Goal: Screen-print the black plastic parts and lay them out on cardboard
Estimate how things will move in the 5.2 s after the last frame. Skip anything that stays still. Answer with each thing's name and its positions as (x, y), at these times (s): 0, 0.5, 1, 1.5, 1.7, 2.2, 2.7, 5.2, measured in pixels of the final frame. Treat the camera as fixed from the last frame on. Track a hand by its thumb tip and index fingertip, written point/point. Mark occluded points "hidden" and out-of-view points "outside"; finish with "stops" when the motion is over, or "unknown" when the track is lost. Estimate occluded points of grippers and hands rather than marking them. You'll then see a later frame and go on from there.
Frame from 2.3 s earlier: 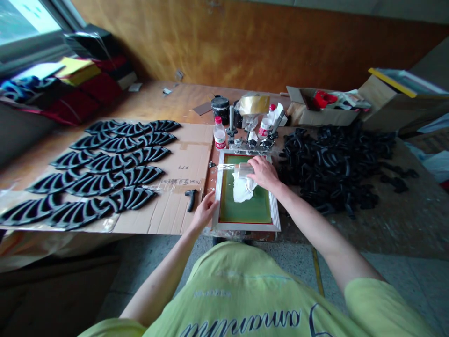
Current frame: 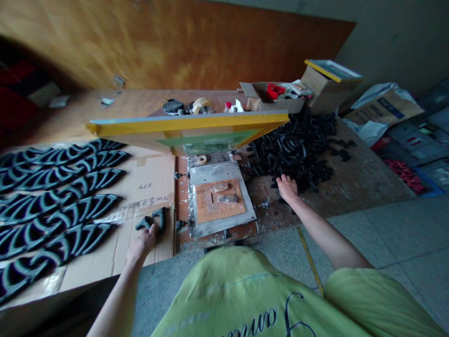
screen-printing frame with green mesh: (196, 134) (196, 134) (216, 193) (217, 194) (217, 194) (217, 194) (215, 134) (217, 193)
small ink-covered squeegee: hidden hidden (213, 161) (220, 191) (223, 193) (212, 178) hidden (216, 204)
black plastic handle part: (182, 211) (146, 226) stops
black plastic handle part: (278, 183) (223, 193) hidden hidden hidden hidden (220, 194) (135, 233)
right hand: (282, 184)/(278, 182) (224, 194)/(220, 189) (238, 175)/(236, 175) (223, 192)/(220, 193) (228, 197)/(226, 199) (217, 184)/(208, 176) (231, 184)/(235, 182) (226, 199)/(222, 203)

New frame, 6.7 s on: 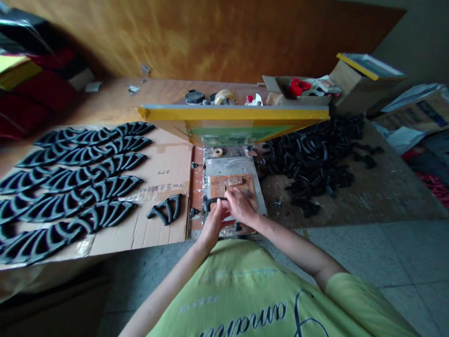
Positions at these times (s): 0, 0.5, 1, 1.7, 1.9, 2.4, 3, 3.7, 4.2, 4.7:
screen-printing frame with green mesh: (232, 125) (232, 125) (232, 125) (236, 185) (233, 186) (233, 186) (233, 187) (241, 125) stops
small ink-covered squeegee: (224, 135) (224, 135) (224, 135) (224, 135) (224, 135) (235, 197) (226, 164) hidden hidden hidden
black plastic handle part: (215, 201) (184, 210) (147, 221) stops
black plastic handle part: hidden (295, 188) (250, 185) hidden hidden hidden hidden (228, 182) (142, 229) hidden
black plastic handle part: hidden hidden hidden hidden hidden hidden hidden hidden (294, 188) (272, 178)
right hand: (222, 199)/(224, 198) (298, 193)/(294, 192) (250, 191)/(248, 184) (264, 168)/(258, 171) (243, 165)/(242, 149) (244, 193)/(238, 196) (231, 169)/(224, 154) (232, 188)/(235, 188) (294, 201)/(290, 197) (272, 179)/(271, 173)

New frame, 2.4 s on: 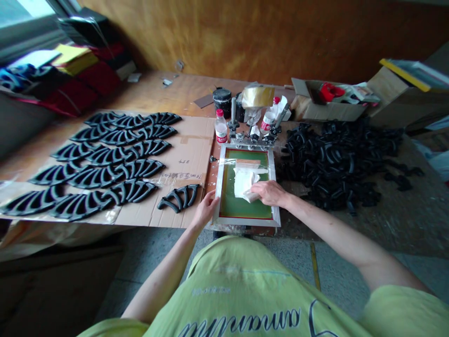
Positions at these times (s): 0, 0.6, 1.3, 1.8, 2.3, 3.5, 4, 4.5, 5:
screen-printing frame with green mesh: (248, 184) (248, 185) (269, 125) (269, 125) (269, 125) (269, 125) (269, 125) (269, 125) (271, 129)
small ink-covered squeegee: (253, 195) (248, 161) hidden hidden hidden (255, 123) stops
black plastic handle part: (194, 193) (194, 193) (194, 193) (194, 193) (194, 193) (199, 136) (200, 121) stops
black plastic handle part: (186, 195) (186, 195) (186, 195) (186, 195) (186, 195) (191, 134) (195, 121) stops
black plastic handle part: (177, 198) (177, 198) (177, 198) (177, 198) (177, 198) (183, 132) (189, 120) stops
black plastic handle part: (168, 203) (168, 203) (168, 203) (168, 203) (168, 203) (174, 132) (183, 121) stops
black plastic handle part: hidden hidden (243, 180) (160, 210) hidden (173, 139) (178, 125) stops
black plastic handle part: hidden hidden hidden (309, 198) (289, 183) (247, 186) (246, 185) (246, 185) (249, 186)
left hand: (220, 199)/(218, 193) (219, 195)/(215, 186) (235, 179)/(239, 184) (170, 208)/(172, 213) unknown
right hand: (258, 194)/(252, 196) (249, 168)/(244, 152) (246, 187)/(249, 187) (307, 210)/(304, 206) (289, 184)/(288, 178) (256, 191)/(248, 186) unknown

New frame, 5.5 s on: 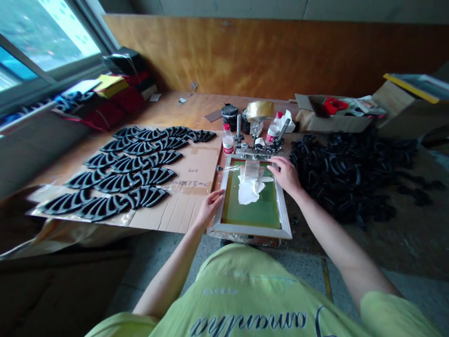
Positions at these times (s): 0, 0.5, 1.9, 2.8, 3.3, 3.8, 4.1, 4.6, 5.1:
screen-printing frame with green mesh: (253, 195) (250, 194) (250, 194) (269, 141) (269, 137) stops
small ink-covered squeegee: (252, 169) (248, 175) (252, 202) hidden hidden hidden hidden hidden hidden
black plastic handle part: hidden hidden hidden (252, 195) (211, 192) (235, 197) (239, 198) (223, 193) (197, 203)
left hand: (225, 197)/(225, 192) (225, 200)/(222, 192) (225, 200)/(223, 194) (213, 149)/(224, 151) (219, 192)/(218, 201) (237, 207)/(230, 209) (240, 209)/(232, 211) (224, 201)/(219, 203) (201, 207)/(197, 211)
right hand: (269, 167)/(267, 160) (251, 184)/(251, 182) (257, 201)/(250, 202) (257, 196)/(261, 196) (279, 204)/(277, 201) (315, 211)/(312, 208) (314, 210)/(312, 208) (315, 210)/(311, 208) (316, 214)/(311, 209)

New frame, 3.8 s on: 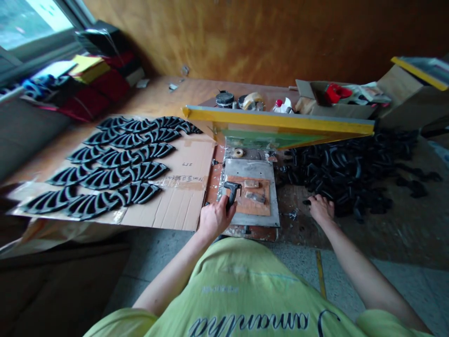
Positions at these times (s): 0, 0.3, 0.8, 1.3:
black plastic handle part: (232, 193) (235, 194) (218, 189) (193, 198)
left hand: (234, 204)/(226, 205) (236, 206)/(228, 208) (220, 198)/(215, 199) (197, 203)/(193, 206)

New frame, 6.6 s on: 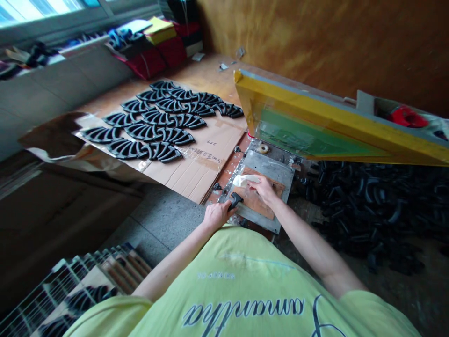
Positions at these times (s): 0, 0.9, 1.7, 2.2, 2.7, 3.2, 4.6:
screen-printing frame with green mesh: (319, 126) (319, 126) (319, 126) (319, 126) (319, 126) (319, 126) (276, 178)
black plastic handle part: (234, 201) (241, 207) (243, 201) (258, 201) (278, 204) (302, 206) hidden
white tissue: (245, 180) (236, 188) (306, 183) hidden hidden hidden hidden
left hand: (235, 209)/(228, 209) (241, 214)/(231, 214) (242, 208)/(236, 209) (255, 207)/(250, 209) (279, 211)/(272, 211) (306, 213)/(305, 202) (230, 151)/(237, 159)
right hand: (244, 182)/(243, 180) (236, 189)/(246, 189) (304, 182)/(304, 182) (304, 172)/(303, 170) unknown

